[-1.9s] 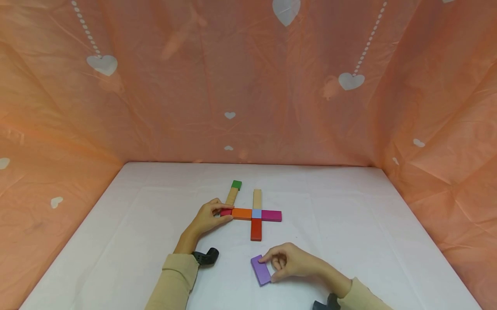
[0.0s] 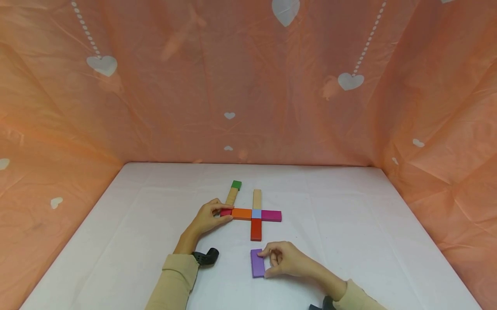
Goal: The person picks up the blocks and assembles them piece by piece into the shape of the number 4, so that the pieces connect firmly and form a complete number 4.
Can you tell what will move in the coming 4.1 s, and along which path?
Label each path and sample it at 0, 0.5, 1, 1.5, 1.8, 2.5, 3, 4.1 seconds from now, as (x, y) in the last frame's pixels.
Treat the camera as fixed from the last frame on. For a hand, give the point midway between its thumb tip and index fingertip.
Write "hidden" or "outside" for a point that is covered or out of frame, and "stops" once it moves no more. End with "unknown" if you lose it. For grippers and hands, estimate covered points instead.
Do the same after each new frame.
purple rectangular block: (258, 263) (257, 262) (257, 260) (257, 259) (257, 259) (257, 256) (256, 254) (256, 252)
right hand: (258, 269) (257, 267) (258, 266) (257, 265) (258, 265) (257, 262) (256, 260) (256, 257)

